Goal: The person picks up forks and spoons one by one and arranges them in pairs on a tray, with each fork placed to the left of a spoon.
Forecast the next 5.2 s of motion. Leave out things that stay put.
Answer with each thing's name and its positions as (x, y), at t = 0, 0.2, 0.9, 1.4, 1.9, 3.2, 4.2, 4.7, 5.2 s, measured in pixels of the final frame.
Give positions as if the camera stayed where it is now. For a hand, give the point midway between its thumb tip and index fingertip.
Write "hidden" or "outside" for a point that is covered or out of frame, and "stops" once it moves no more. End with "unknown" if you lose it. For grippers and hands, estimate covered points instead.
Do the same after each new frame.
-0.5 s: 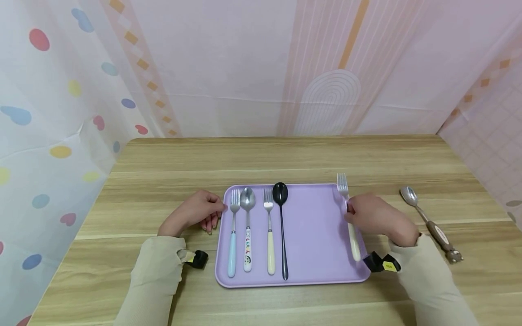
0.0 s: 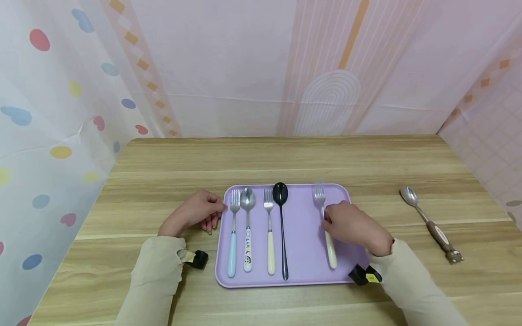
fork with cream handle: (325, 225) (320, 228) (311, 230) stops
right hand: (316, 223) (310, 227) (300, 230) (299, 230) (299, 231) (325, 212) (395, 204) unknown

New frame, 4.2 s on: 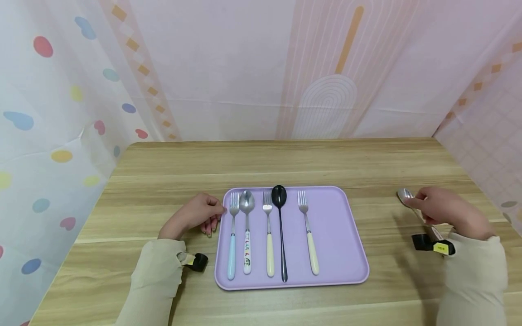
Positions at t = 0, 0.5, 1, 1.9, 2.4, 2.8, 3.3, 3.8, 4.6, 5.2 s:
spoon with brown bear handle: (429, 225) (429, 225) (428, 227) (427, 227) (428, 226) (426, 227) (423, 225) (409, 214) (388, 209) (361, 215)

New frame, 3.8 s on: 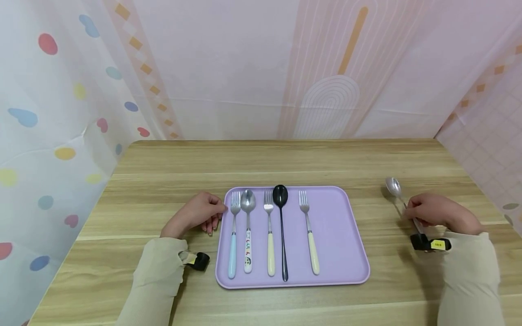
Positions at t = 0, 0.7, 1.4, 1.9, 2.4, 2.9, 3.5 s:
spoon with brown bear handle: (411, 215) (390, 209) (363, 215) (344, 223) (331, 227) (326, 228) (323, 229)
right hand: (391, 216) (373, 209) (348, 213) (332, 224) (319, 229) (312, 228) (308, 228)

